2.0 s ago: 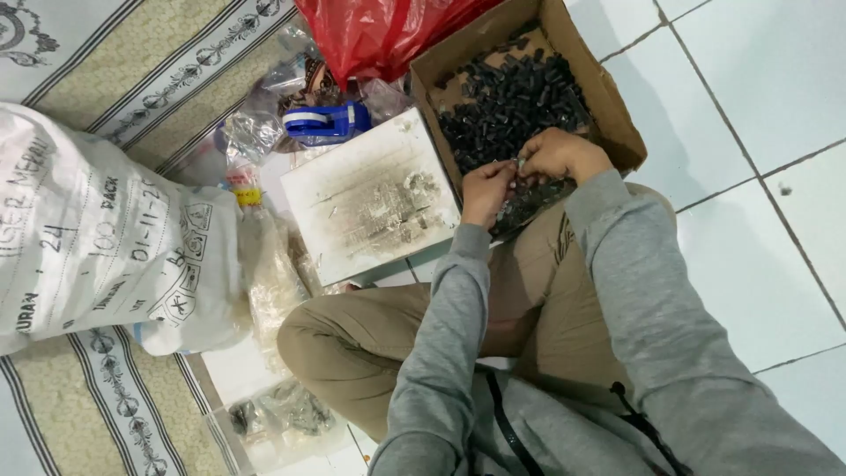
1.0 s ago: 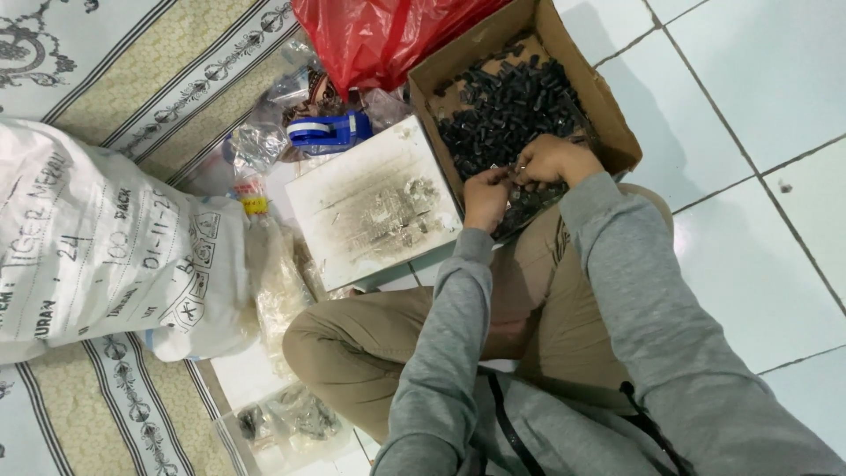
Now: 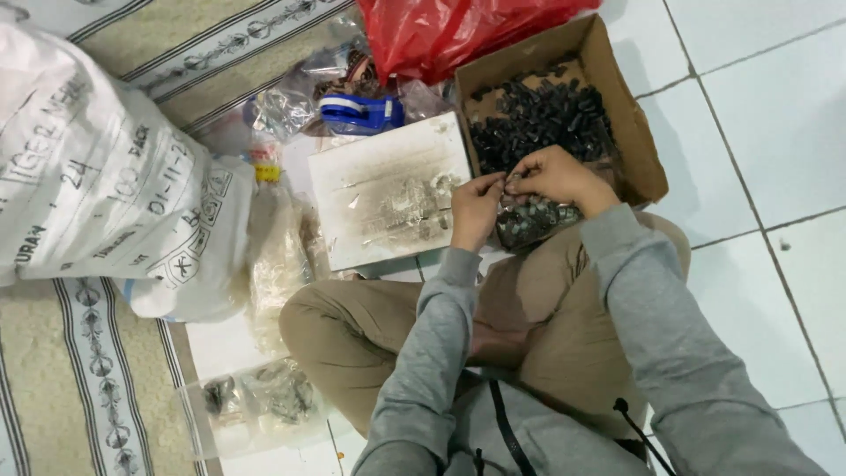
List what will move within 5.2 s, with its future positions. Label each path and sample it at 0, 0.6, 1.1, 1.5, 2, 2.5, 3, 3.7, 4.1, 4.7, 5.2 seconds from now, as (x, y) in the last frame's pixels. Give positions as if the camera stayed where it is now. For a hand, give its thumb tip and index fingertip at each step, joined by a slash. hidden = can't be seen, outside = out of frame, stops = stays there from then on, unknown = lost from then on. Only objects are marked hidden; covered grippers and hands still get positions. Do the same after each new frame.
bunch of small silver metal clips: (505, 184) (421, 174) (418, 173) (420, 172) (422, 172) (414, 176) stops
left hand: (498, 182)/(502, 174) (397, 177)/(398, 165) (388, 179)/(389, 163) (388, 180)/(391, 160) (387, 180)/(391, 156) (390, 189)/(394, 166) (403, 243)/(407, 223) (458, 305)/(455, 288) (464, 345)/(466, 354) (523, 201)/(528, 198) (527, 193)/(533, 188)
right hand: (510, 189)/(510, 184) (422, 184)/(424, 171) (424, 173)/(421, 165) (421, 170)/(414, 164) (428, 169)/(419, 160) (429, 204)/(419, 184) (443, 265)/(434, 239) (493, 296)/(500, 307) (491, 334)/(502, 332) (585, 194)/(578, 190) (555, 195)/(545, 183)

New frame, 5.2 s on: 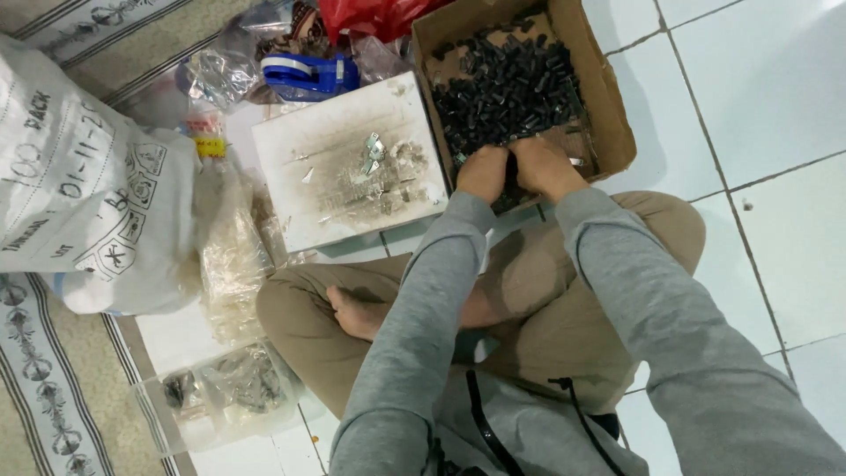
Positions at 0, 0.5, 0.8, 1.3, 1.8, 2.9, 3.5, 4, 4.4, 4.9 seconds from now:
left hand: (494, 167)/(501, 162) (501, 156)/(504, 154) (497, 157)/(501, 155) (486, 141)/(495, 143) (503, 151)/(505, 144) (500, 142)/(502, 147) (503, 147)/(498, 144) (511, 150)/(514, 150) (502, 152)/(509, 149) (508, 144)/(508, 152)
right hand: (523, 169)/(514, 156) (533, 166)/(530, 160) (525, 164)/(515, 159) (525, 162)/(524, 159) (513, 153)/(512, 151) (533, 142)/(522, 136) (527, 151)/(522, 144) (514, 152)/(520, 145) (531, 135)/(536, 133) (539, 157)/(550, 141)

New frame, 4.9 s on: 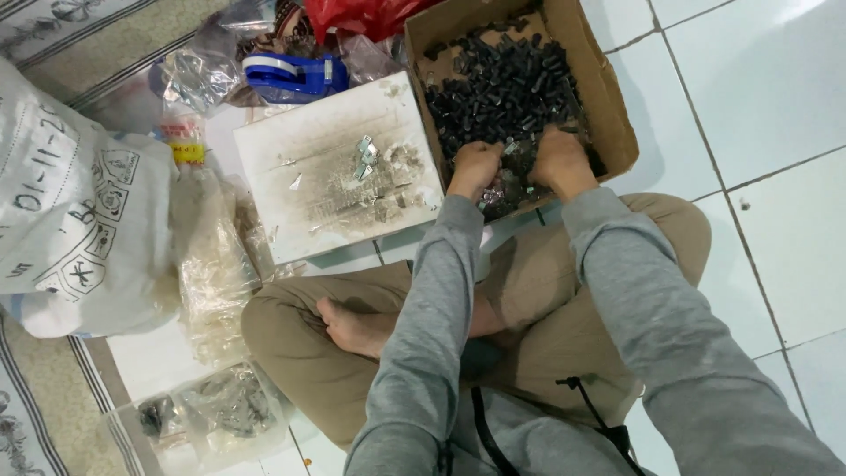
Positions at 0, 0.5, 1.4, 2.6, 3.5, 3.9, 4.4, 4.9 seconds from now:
bunch of small silver metal clips: (365, 157) (365, 157) (365, 157) (365, 157) (358, 154) (355, 160) (351, 170) (348, 170)
handful of small silver metal clips: (505, 152) (506, 152) (513, 157) (497, 134) (346, 154) hidden hidden hidden
left hand: (504, 149)/(504, 156) (499, 150)/(503, 154) (511, 160)/(510, 155) (488, 137)/(494, 141) (333, 182)/(322, 147) (355, 188)/(339, 165) (346, 184)/(321, 165) (486, 180)/(490, 162)
right hand: (536, 162)/(547, 146) (514, 167)/(521, 158) (516, 160)/(515, 152) (492, 142)/(494, 137) (376, 157)/(363, 131) (363, 188)/(339, 151) (415, 170)/(395, 151) (546, 162)/(540, 144)

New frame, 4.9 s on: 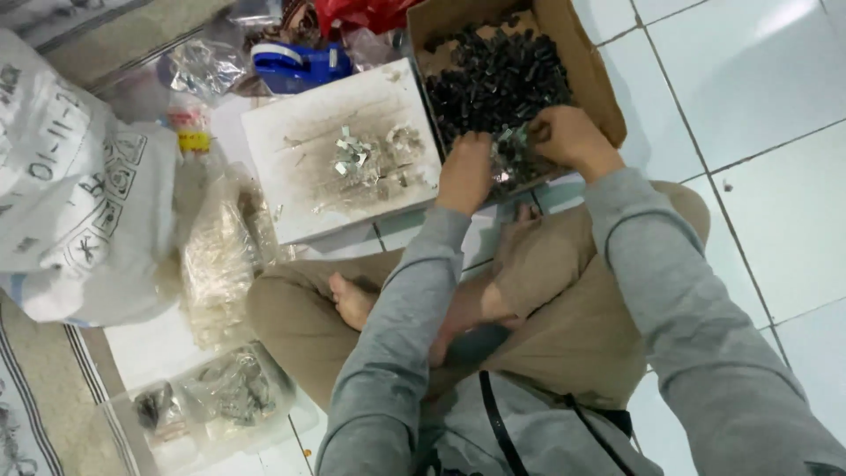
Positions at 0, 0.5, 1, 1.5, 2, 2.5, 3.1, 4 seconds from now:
handful of small silver metal clips: hidden hidden hidden (505, 129) (517, 129) (512, 134) (506, 140) (449, 133)
left hand: (483, 164)/(486, 147) (476, 148)/(480, 145) (479, 154)/(487, 155) (499, 128)/(504, 124) (503, 136)/(506, 129) (475, 161)/(474, 164) (494, 135)/(497, 138) (447, 141)/(458, 122)
right hand: (539, 146)/(532, 130) (533, 152)/(517, 126) (525, 137)/(526, 133) (513, 137)/(511, 137) (531, 126)/(533, 126) (531, 127)/(520, 129) (517, 134)/(516, 128) (561, 146)/(568, 141)

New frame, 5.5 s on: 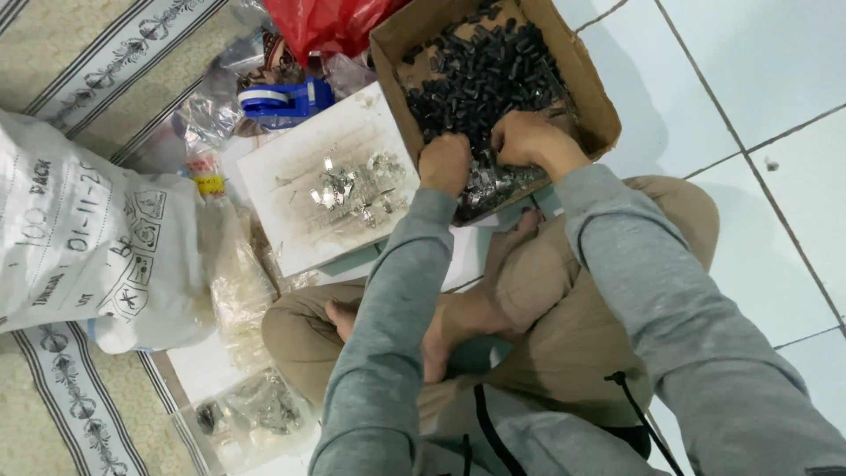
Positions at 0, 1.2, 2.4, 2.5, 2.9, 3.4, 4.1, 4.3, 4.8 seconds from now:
small silver metal clip: hidden hidden hidden hidden hidden hidden (476, 120) (415, 153) (339, 170)
left hand: (454, 153)/(455, 155) (461, 157)/(462, 160) (481, 148)/(480, 140) (481, 146)/(479, 138) (476, 139)/(476, 130) (477, 138)/(468, 131) (350, 217)/(281, 218) (365, 214)/(289, 213) (343, 212)/(291, 204)
right hand: (498, 159)/(496, 148) (496, 142)/(503, 141) (497, 135)/(501, 131) (498, 135)/(500, 133) (486, 137)/(488, 130) (483, 142)/(487, 131) (484, 116)/(487, 102) (422, 149)/(424, 133) (340, 173)/(340, 162)

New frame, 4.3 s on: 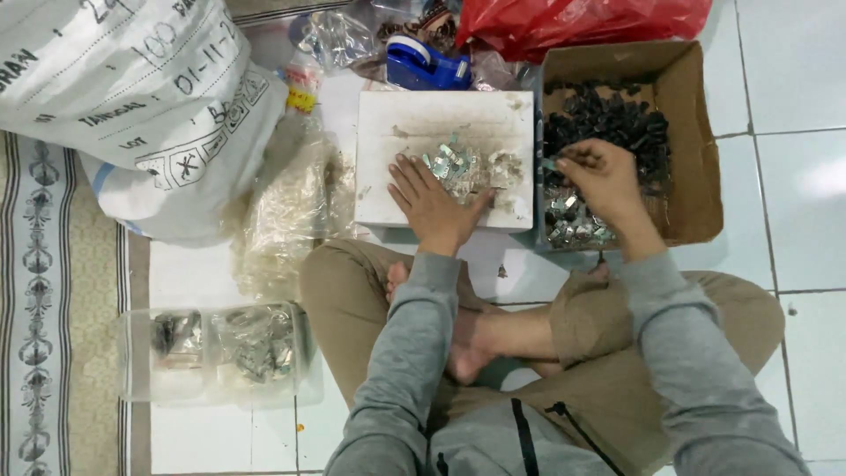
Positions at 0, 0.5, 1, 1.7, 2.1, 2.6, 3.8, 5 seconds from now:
bunch of small silver metal clips: (448, 163) (452, 162) (454, 160) (454, 164) (471, 163) (459, 156) (445, 159) (445, 159)
small silver metal clip: (550, 164) (464, 145) hidden hidden hidden hidden hidden hidden
left hand: (492, 194)/(414, 160) (461, 183)/(415, 153) (441, 193)/(427, 159) (444, 195)/(417, 163) (490, 185)/(445, 135) (480, 158)/(475, 143) (558, 191)/(560, 199) (579, 199)/(582, 198)
right hand: (561, 163)/(567, 151) (465, 148)/(467, 139) (463, 155)/(460, 140) (464, 158)/(461, 149) (578, 168)/(577, 162) (613, 165)/(609, 160) (621, 191)/(619, 188) (606, 195)/(608, 196)

